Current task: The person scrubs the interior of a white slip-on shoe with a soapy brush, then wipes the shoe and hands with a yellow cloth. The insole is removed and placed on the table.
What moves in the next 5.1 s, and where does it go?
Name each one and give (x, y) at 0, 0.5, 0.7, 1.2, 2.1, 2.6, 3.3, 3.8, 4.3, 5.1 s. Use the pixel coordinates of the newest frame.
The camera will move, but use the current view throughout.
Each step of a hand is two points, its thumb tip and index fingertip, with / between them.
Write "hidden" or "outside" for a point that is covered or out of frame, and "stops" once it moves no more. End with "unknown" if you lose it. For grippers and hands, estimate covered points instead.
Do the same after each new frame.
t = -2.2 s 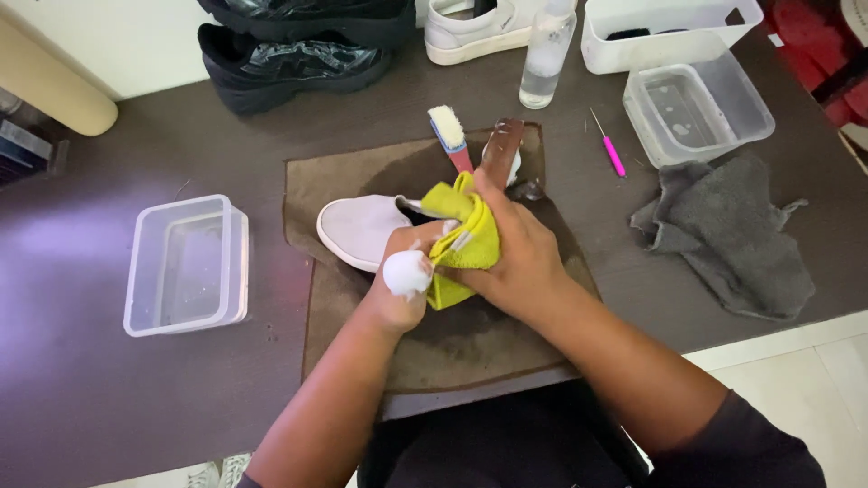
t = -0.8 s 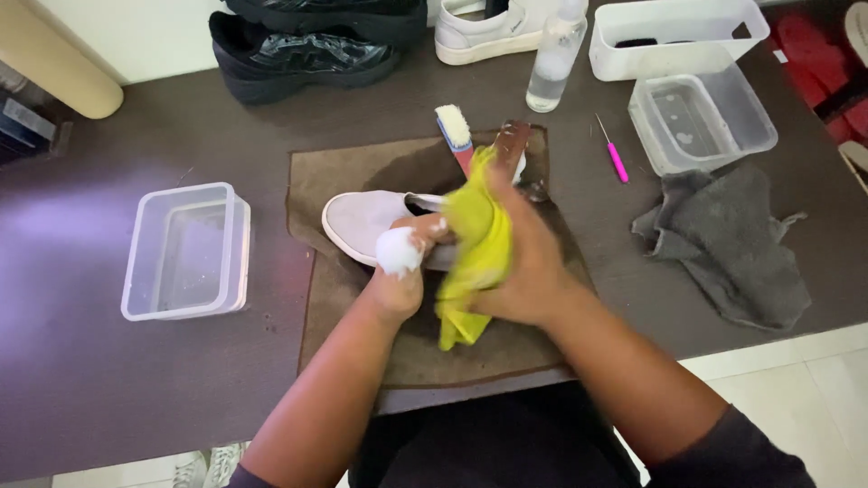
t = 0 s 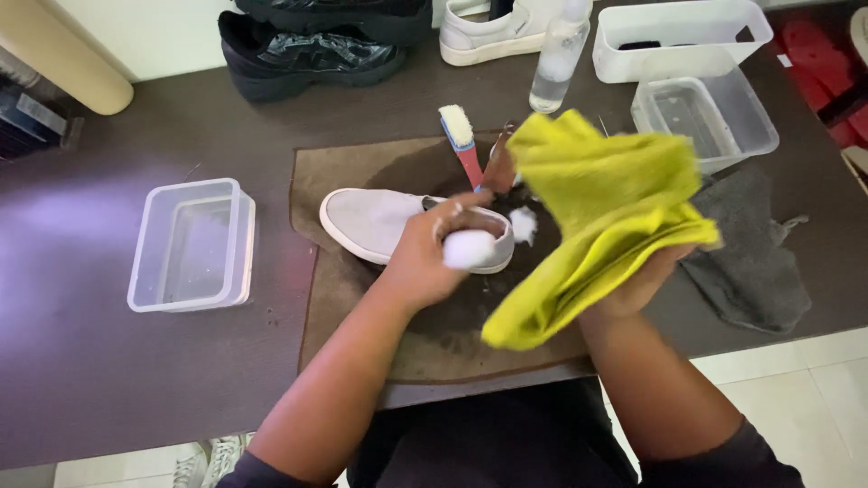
yellow cloth: (604, 217) (466, 290) (478, 295) (524, 237) (482, 278) (498, 287) (465, 289) (584, 230) (654, 210) (452, 261)
left hand: (485, 250)/(489, 191) (454, 200)/(457, 141) (469, 208)/(486, 156) (408, 301)/(459, 153) (396, 265)/(478, 163) (420, 318)/(496, 195) (460, 195)/(430, 170) (428, 312)/(404, 149) (441, 228)/(438, 182) (437, 279)/(419, 187)
right hand: (654, 238)/(640, 163) (464, 304)/(475, 246) (477, 297)/(492, 268) (539, 296)/(532, 165) (458, 295)/(476, 226) (485, 302)/(510, 255) (443, 318)/(455, 252) (659, 287)/(605, 210) (767, 176)/(742, 173) (456, 289)/(436, 232)

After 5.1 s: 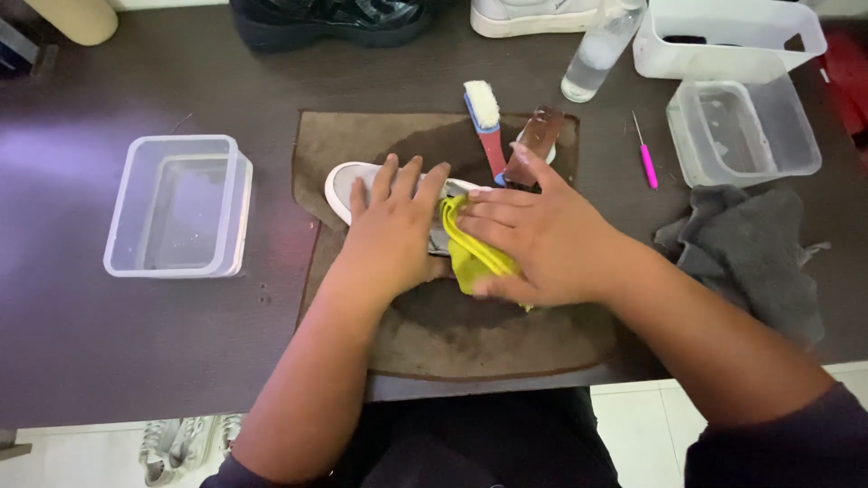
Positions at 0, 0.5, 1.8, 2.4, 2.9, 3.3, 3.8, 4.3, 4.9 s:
yellow cloth: (475, 255) (479, 258) (522, 213) (476, 210) (718, 150) (801, 200) outside (856, 241) (835, 240)
white slip-on shoe: (427, 210) (425, 215) (431, 217) (427, 223) (442, 224) (445, 220) (457, 214) stops
left hand: (451, 269)/(443, 168) (435, 258)/(437, 178) (462, 240)/(438, 166) (466, 243)/(436, 164) (458, 221)/(459, 184) (458, 241)/(462, 219) (468, 229)/(461, 219) (462, 218)/(472, 209) (462, 207)/(470, 200)
right hand: (477, 286)/(460, 221) (467, 280)/(482, 234) (528, 182)/(517, 164) (475, 214)/(484, 181) (749, 126)/(761, 107) unknown

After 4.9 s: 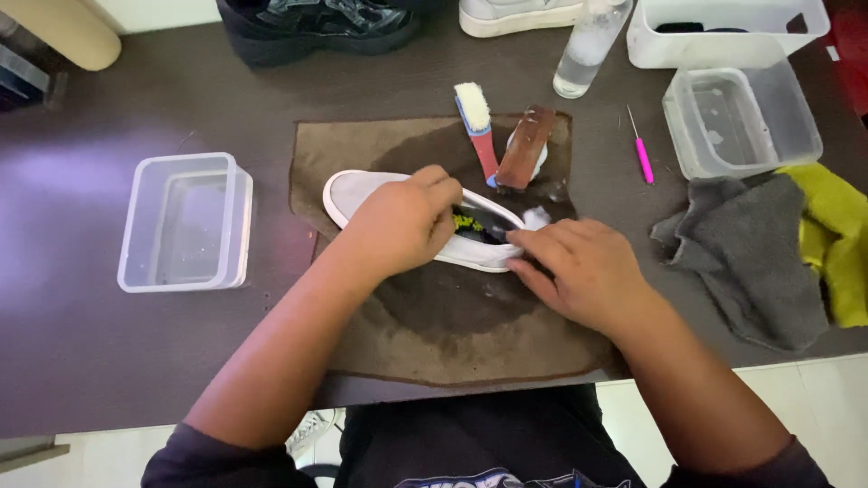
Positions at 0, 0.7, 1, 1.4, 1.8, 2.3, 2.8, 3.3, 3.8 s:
white slip-on shoe: (427, 224) (433, 226) (427, 221) (427, 222) (477, 180) (427, 142) (296, 199) (282, 260) (410, 138)
black insole with yellow lettering: (472, 224) (467, 80) (421, 63) (369, 102) (314, 91) stops
left hand: (442, 215)/(450, 207) (433, 35)/(434, 35) (399, 27)/(413, 22) (388, 95)/(392, 89) (308, 54)/(286, 21) (400, 168)/(445, 153) (274, 231)/(324, 195) (260, 291)/(291, 268) (359, 150)/(406, 146)
right hand: (515, 263)/(518, 236) (517, 261)/(518, 236) (518, 261)/(517, 235) (506, 271)/(512, 232) (512, 275)/(543, 261) (474, 315)/(477, 285) (523, 350)/(549, 325) (543, 369)/(559, 336) (536, 205)/(544, 131)

